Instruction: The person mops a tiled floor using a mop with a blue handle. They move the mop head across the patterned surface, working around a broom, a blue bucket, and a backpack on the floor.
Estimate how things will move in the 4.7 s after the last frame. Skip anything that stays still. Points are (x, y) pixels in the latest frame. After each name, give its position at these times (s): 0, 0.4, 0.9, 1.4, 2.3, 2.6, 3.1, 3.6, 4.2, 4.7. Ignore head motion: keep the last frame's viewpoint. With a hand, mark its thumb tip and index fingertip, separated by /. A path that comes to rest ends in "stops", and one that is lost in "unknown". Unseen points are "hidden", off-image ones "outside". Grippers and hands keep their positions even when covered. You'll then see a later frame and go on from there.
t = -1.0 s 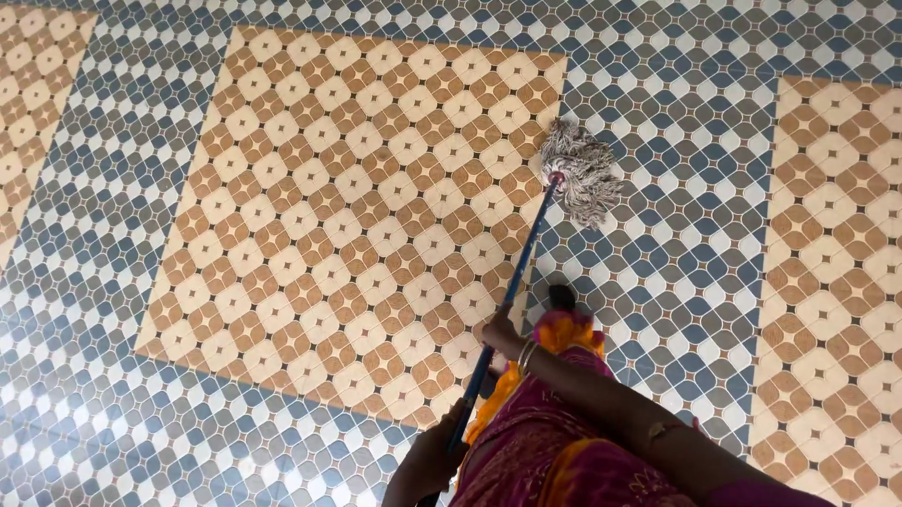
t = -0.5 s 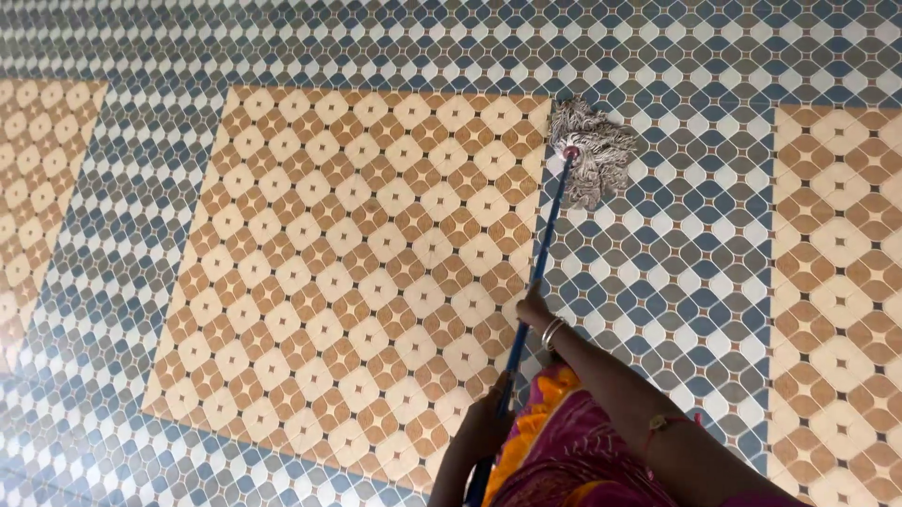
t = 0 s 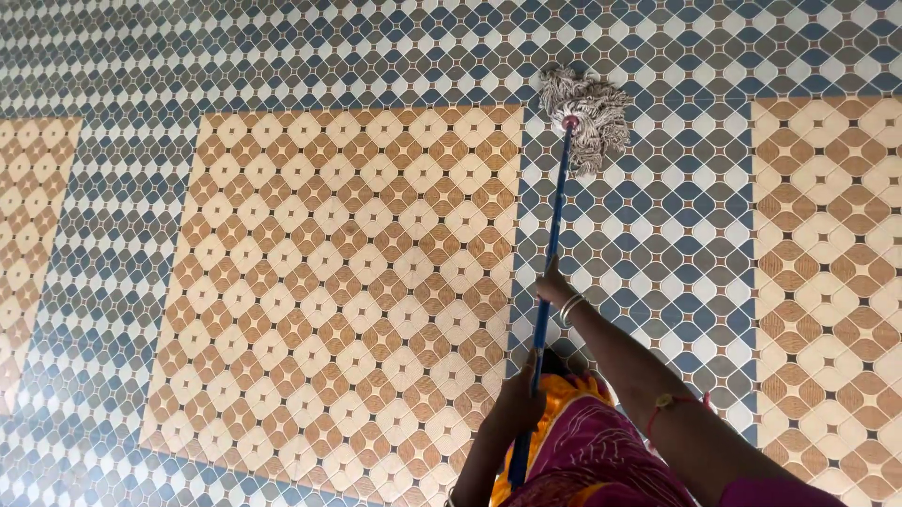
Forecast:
string mop with blue handle: (558, 204) (571, 243) (585, 308) (615, 253) (703, 167) (718, 210) (701, 315) (615, 341) (677, 354) (787, 372)
left hand: (542, 390)/(531, 346) (526, 458)/(517, 411) outside/(532, 487) (555, 472)/(547, 419) (673, 345)/(658, 302) (666, 393)/(663, 344) outside/(617, 493) outside outside outside
right hand: (537, 279)/(557, 248) (533, 330)/(562, 300) (536, 386)/(576, 357) (553, 330)/(575, 318) (654, 245)/(676, 216) (657, 281)/(687, 257) (616, 375)/(641, 352) (562, 428)/(591, 384) (627, 434)/(645, 391) (711, 436)/(734, 397)

